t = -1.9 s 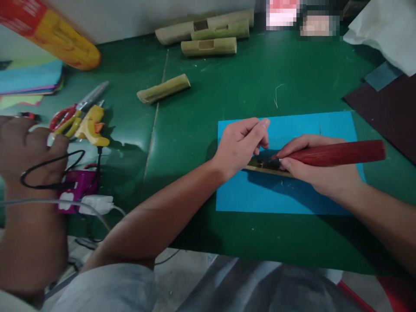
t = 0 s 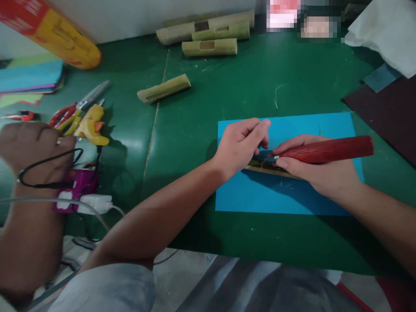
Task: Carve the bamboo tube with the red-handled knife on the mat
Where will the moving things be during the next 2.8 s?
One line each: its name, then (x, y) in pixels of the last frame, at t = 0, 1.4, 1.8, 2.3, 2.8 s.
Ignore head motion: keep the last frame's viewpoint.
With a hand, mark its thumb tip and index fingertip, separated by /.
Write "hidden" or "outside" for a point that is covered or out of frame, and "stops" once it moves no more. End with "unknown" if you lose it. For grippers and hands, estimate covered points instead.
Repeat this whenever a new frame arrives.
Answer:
red-handled carving knife: (314, 153) (343, 158) (339, 158) (346, 168) (354, 154)
left hand: (285, 111)/(265, 146) (284, 112)/(264, 146) (284, 112)/(264, 147) (284, 116)/(264, 145) (284, 126)/(265, 150)
right hand: (269, 161)/(274, 157) (286, 155)/(291, 160) (283, 156)/(288, 160) (283, 160)/(284, 159) (290, 155)/(292, 152)

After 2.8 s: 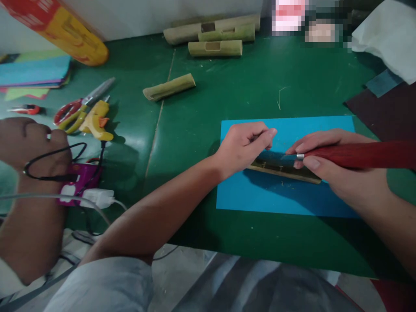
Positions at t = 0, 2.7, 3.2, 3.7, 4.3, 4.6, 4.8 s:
red-handled carving knife: (354, 156) (170, 139) (238, 155) (230, 146) (237, 148) (241, 149) (234, 137)
scored green bamboo tube: (283, 171) (269, 160) (272, 160) (270, 159) stops
left hand: (287, 127)/(268, 151) (192, 123)/(198, 126) (270, 144)/(261, 147) (264, 136)/(260, 150) (268, 142)/(262, 155) (270, 144)/(262, 155) (270, 138)/(261, 151)
right hand: (292, 156)/(294, 152) (273, 166)/(274, 158) (273, 164)/(273, 157) (273, 165)/(272, 159) (273, 164)/(275, 163) stops

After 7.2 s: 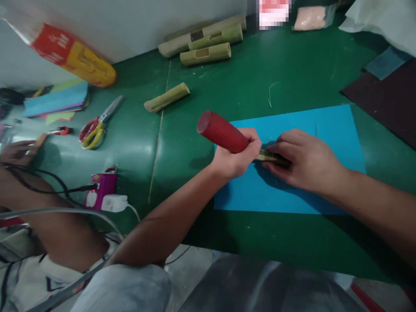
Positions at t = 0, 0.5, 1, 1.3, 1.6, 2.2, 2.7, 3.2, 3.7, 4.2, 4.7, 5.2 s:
red-handled carving knife: (230, 139) (232, 145) (223, 140) (233, 143) (232, 144) (231, 144) (225, 140) (228, 146) (232, 145) (225, 141) (230, 151) (228, 143)
left hand: (261, 142)/(250, 156) (262, 137)/(253, 151) (259, 135)/(248, 153) (263, 136)/(253, 150) (263, 137)/(253, 152) (263, 137)/(252, 152) (261, 137)/(251, 153) (265, 144)/(251, 158) (264, 137)/(254, 153) (262, 134)/(250, 153) (266, 144)/(250, 159) (267, 135)/(252, 153)

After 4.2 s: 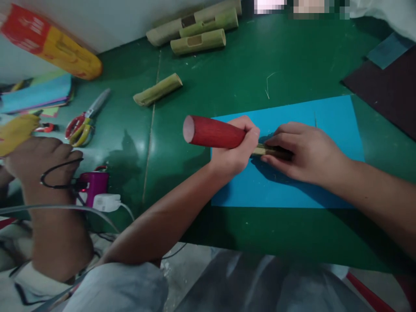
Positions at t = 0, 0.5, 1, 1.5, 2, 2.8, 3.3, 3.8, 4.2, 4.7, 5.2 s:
red-handled carving knife: (221, 135) (226, 145) (224, 137) (228, 131) (224, 130) (234, 141) (226, 143) (232, 141) (218, 131) (229, 146) (226, 135)
left hand: (259, 127)/(248, 147) (264, 138)/(248, 154) (264, 128)/(249, 147) (265, 141)/(248, 155) (263, 127)/(250, 145) (269, 133)/(254, 149) (265, 133)/(254, 150) (267, 136)/(252, 152) (260, 135)/(248, 150) (265, 139)/(252, 153) (263, 132)/(251, 148)

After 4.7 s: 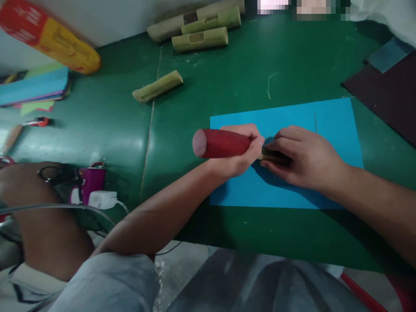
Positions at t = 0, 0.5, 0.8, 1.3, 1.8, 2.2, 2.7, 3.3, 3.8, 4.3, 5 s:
red-handled carving knife: (229, 145) (227, 133) (234, 138) (230, 134) (231, 137) (232, 139) (224, 128) (230, 138) (233, 138) (226, 137) (232, 137)
left hand: (266, 139)/(252, 153) (264, 131)/(251, 147) (266, 136)/(252, 149) (264, 132)/(251, 148) (262, 148)/(250, 158) (268, 136)/(253, 150) (262, 133)/(248, 148) (264, 145)/(249, 157) (267, 136)/(253, 149) (264, 143)/(249, 155) (273, 134)/(253, 149)

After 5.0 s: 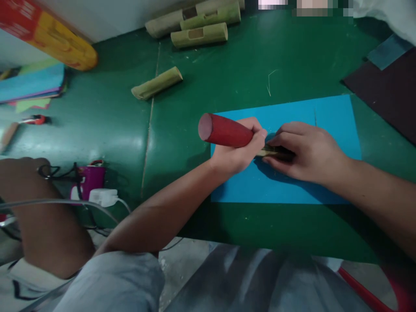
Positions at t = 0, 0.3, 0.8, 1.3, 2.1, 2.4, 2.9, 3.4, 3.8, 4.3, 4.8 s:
red-handled carving knife: (233, 133) (230, 134) (232, 132) (230, 138) (224, 154) (224, 139) (227, 146) (225, 136) (233, 146) (218, 135) (222, 134)
scored green bamboo tube: (268, 151) (267, 152) (269, 151) (267, 152) (266, 150) (262, 150) (264, 150) (262, 151) (265, 151) (258, 150) (258, 149)
left hand: (274, 131)/(254, 146) (270, 132)/(252, 146) (268, 145)/(251, 156) (266, 131)/(254, 148) (262, 129)/(258, 143) (261, 126)/(252, 145) (262, 132)/(255, 146) (264, 130)/(252, 145) (266, 133)/(257, 146) (262, 132)/(242, 150) (262, 126)/(248, 143)

